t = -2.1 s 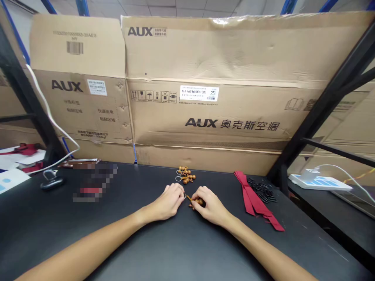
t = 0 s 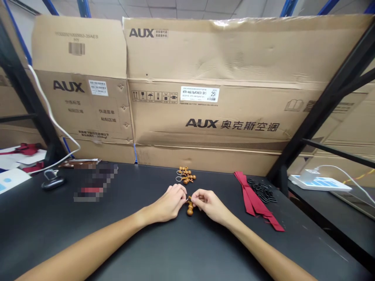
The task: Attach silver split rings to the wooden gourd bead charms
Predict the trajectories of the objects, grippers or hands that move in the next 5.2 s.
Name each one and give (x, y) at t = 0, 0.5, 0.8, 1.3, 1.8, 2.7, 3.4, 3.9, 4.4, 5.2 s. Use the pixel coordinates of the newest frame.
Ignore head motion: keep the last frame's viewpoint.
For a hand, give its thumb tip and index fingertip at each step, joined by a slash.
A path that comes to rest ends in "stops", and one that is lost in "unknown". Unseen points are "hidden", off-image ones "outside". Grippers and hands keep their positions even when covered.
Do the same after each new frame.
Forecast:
wooden gourd bead charm: (190, 208) (191, 205) (194, 203) (195, 200) (194, 201) (195, 202) (194, 204) (195, 203) (195, 202) (193, 199)
right hand: (191, 198)/(193, 203) (192, 198)/(191, 194) (192, 202)/(194, 203) (192, 199)/(192, 201) (190, 200)/(191, 202) (191, 201)/(191, 204) (190, 202)/(188, 203) (189, 202)/(189, 203) (189, 200)/(186, 201) (191, 201)/(190, 202)

